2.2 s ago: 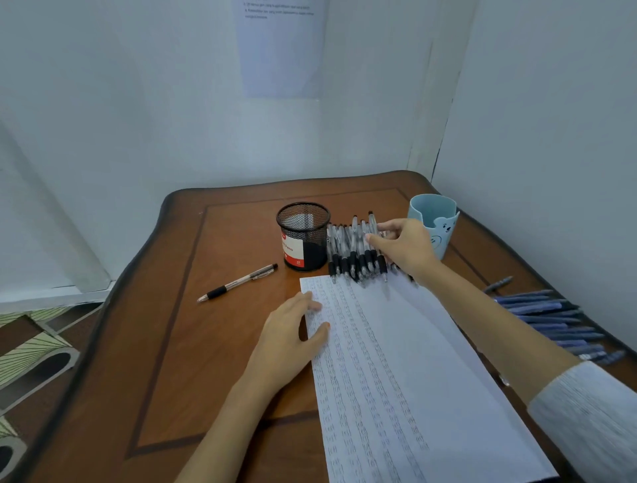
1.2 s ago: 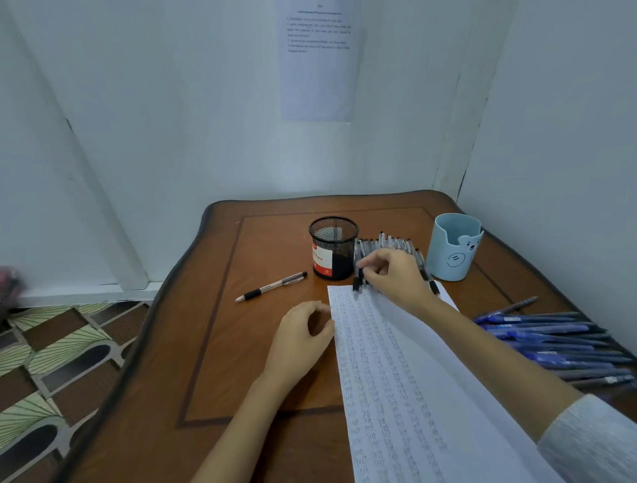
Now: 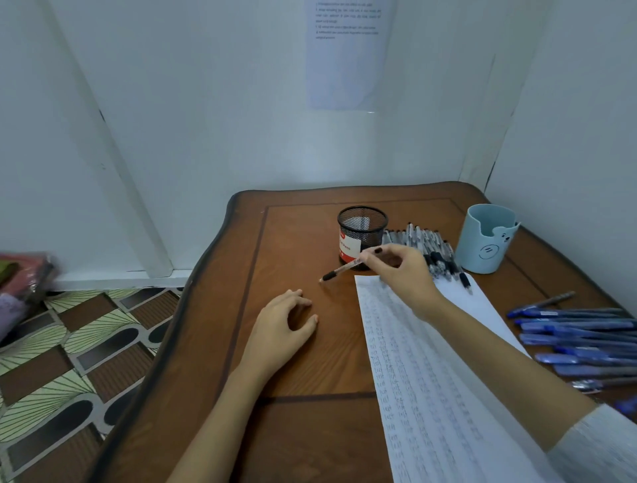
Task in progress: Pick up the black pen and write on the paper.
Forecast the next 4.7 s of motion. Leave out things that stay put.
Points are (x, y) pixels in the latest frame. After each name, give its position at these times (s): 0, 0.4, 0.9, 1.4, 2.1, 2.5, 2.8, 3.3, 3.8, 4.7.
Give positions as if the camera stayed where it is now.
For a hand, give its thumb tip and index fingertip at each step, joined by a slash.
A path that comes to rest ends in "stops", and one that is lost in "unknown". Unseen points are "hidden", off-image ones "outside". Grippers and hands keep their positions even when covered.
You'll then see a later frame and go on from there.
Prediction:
black grip pen with clear barrel: (350, 265) (449, 292) (530, 366) (571, 398) (538, 385) (549, 400) (545, 400) (532, 395) (534, 397) (542, 397)
left hand: (317, 315)/(314, 299) (350, 320)/(347, 301) (438, 372)/(431, 345) (443, 384)/(436, 357) stops
right hand: (361, 254)/(361, 257) (453, 230)/(434, 257) (534, 279)/(489, 306) (562, 319)/(539, 336) (535, 336)/(479, 365) (471, 368)/(504, 410) (471, 376)/(503, 420) (479, 387)/(502, 418) (484, 390)/(510, 423) (487, 387)/(510, 419)

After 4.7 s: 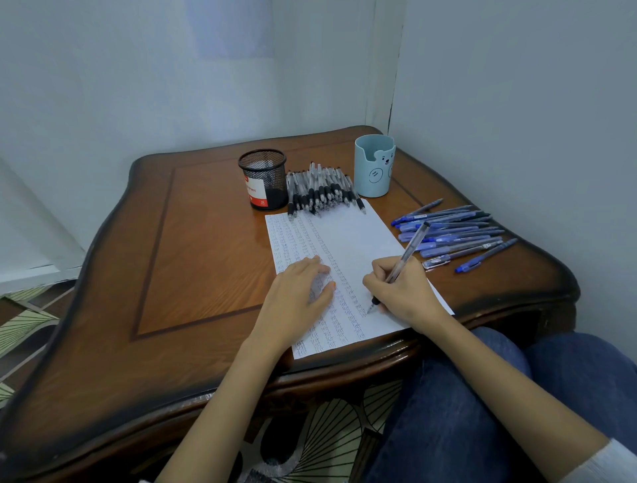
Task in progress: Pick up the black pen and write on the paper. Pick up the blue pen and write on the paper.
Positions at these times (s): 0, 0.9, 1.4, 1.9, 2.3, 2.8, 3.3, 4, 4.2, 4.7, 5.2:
black grip pen with clear barrel: (399, 267) (385, 253) (342, 202) (305, 182) hidden hidden hidden hidden hidden hidden hidden
blue ballpoint pen: (486, 256) (486, 256) (486, 256) (486, 256) (486, 256) (486, 256) (479, 261) (443, 247) (432, 243) (403, 232) (396, 267)
left hand: (334, 281)/(332, 262) (314, 258)/(318, 247) (307, 241)/(302, 230) (307, 239)/(303, 226) (306, 240)/(303, 228) (335, 243)/(329, 228) (394, 269)/(390, 254) (361, 256)/(367, 248) (345, 266)/(351, 257) (344, 287)/(340, 265) (344, 296)/(337, 263)
right hand: (369, 276)/(381, 290) (380, 228)/(360, 237) (333, 189)/(334, 195) (298, 170)/(309, 166) (328, 177)/(324, 180) (394, 211)/(387, 208) (486, 263)/(469, 257) (433, 205)/(433, 238) (402, 211)/(402, 240) (401, 201)/(362, 243) (355, 274)/(379, 296)

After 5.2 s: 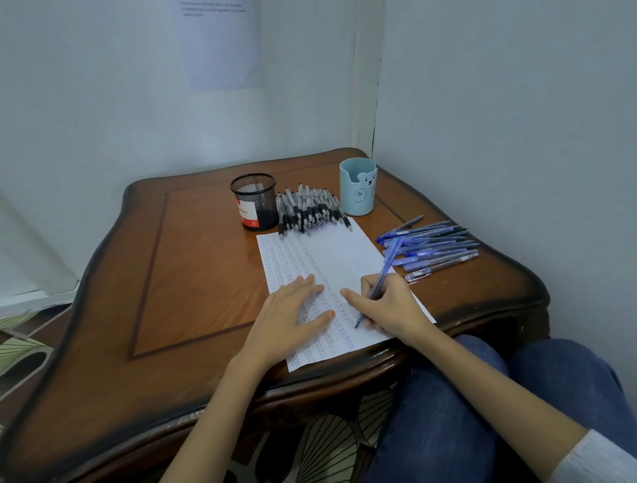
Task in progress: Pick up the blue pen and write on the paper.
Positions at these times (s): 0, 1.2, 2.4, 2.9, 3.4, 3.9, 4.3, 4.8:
blue ballpoint pen: (380, 281) (380, 283) (387, 278) (375, 271) (358, 244) (353, 240) (356, 240) (352, 242)
white paper sheet with writing: (333, 287) (333, 287) (333, 287) (333, 287) (338, 290) (337, 296) (325, 304) (306, 312)
left hand: (332, 309)/(325, 278) (333, 310)/(325, 279) (333, 310)/(326, 279) (333, 309)/(327, 279) (330, 272)/(318, 252) (330, 280)/(318, 256) (318, 289)/(307, 264) (301, 298)/(293, 273)
right hand: (342, 289)/(365, 308) (354, 297)/(366, 311) (377, 254)/(364, 254) (359, 261)/(356, 257) (354, 249)/(357, 237) (352, 243)/(357, 242) (362, 245)/(364, 257) (348, 245)/(353, 246)

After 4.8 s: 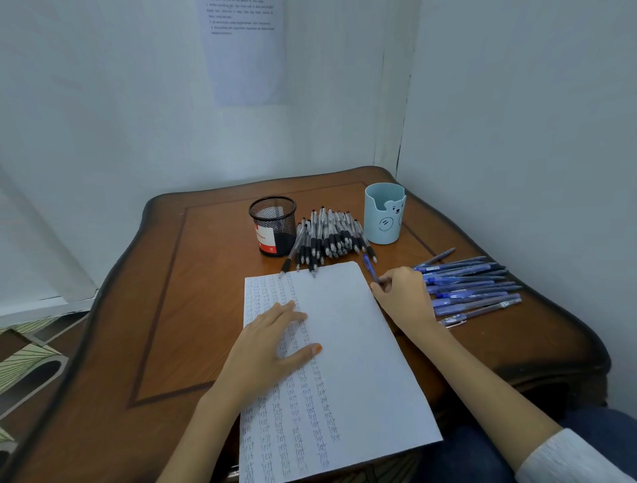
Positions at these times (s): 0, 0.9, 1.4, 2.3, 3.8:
clear-barreled blue pen: (482, 312) (482, 312) (482, 319) (375, 334) (387, 341)
clear and blue pen cap: (453, 321) (453, 321) (451, 321) (336, 330) (307, 338)
white paper sheet with writing: (324, 367) (333, 352) stops
left hand: (320, 347)/(311, 311) (339, 325)/(336, 300) (373, 337)/(372, 313) (341, 333)/(342, 322) (309, 343)/(306, 336)
right hand: (372, 280)/(377, 281) (421, 282)/(416, 280) (462, 323)/(454, 312) (358, 339)/(349, 317) (344, 338)/(375, 367)

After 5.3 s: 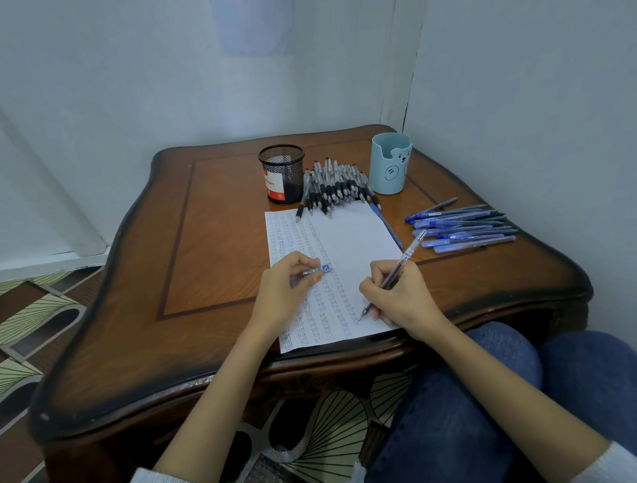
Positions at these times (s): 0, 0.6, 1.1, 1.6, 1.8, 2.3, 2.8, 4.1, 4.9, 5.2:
clear-barreled blue pen: (394, 274) (415, 259) (413, 245) (411, 246) (414, 241) (399, 219) (387, 219) (389, 224) stops
clear and blue pen cap: (317, 270) (321, 265) (340, 258) (359, 254) (364, 246) (378, 204) (374, 202) (379, 200) hidden hidden
blue ballpoint pen: (431, 209) (431, 209) (431, 209) (431, 209) (431, 209) (431, 209) (431, 209) (409, 168) (393, 244) (387, 267)
left hand: (320, 273)/(319, 268) (324, 267)/(324, 260) (342, 261)/(343, 252) (363, 260)/(365, 252) (367, 249)/(369, 241) (340, 231)/(341, 219) (337, 247)/(342, 239) (360, 241)/(363, 234) (334, 297)/(322, 258) (341, 312)/(322, 260)
right hand: (364, 283)/(384, 293) (381, 240)/(390, 267) (403, 230)/(394, 244) (399, 238)/(380, 247) (409, 233)/(388, 239) (403, 227)/(401, 221) (389, 223)/(393, 216) (391, 171)/(399, 184) (398, 215)/(354, 247) (343, 262)/(365, 280)

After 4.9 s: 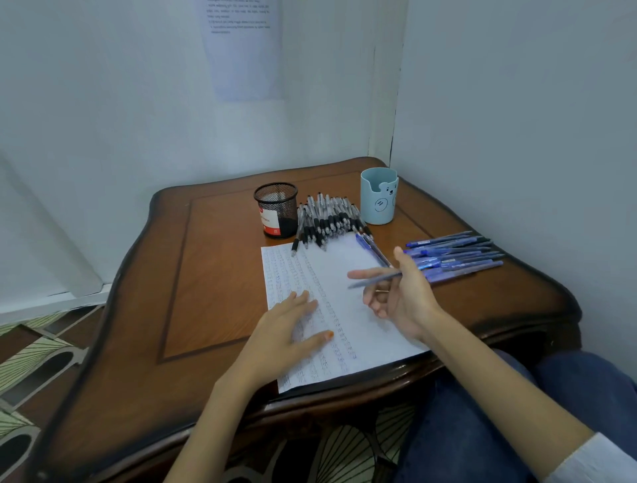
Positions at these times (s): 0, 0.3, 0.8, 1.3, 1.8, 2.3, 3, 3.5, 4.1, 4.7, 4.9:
blue ballpoint pen: (386, 277) (381, 301) (386, 311) (384, 310) (387, 309) (392, 308) (386, 305) (398, 293) (396, 259) (386, 254) (386, 254)
left hand: (332, 332)/(318, 292) (340, 346)/(318, 294) (341, 348)/(319, 295) (341, 349)/(320, 296) (341, 349)/(319, 296) (341, 348)/(319, 295) (321, 311)/(321, 300) (346, 279)/(346, 269) (352, 274)/(352, 261) stops
right hand: (389, 248)/(348, 281) (339, 297)/(360, 314) (360, 318)/(379, 332) (358, 319)/(379, 332) (361, 317)/(381, 331) (361, 311)/(379, 326) (379, 275)/(360, 274) (383, 270)/(379, 255) (381, 241)/(386, 226) (382, 238)/(382, 236) (406, 241)/(401, 239)

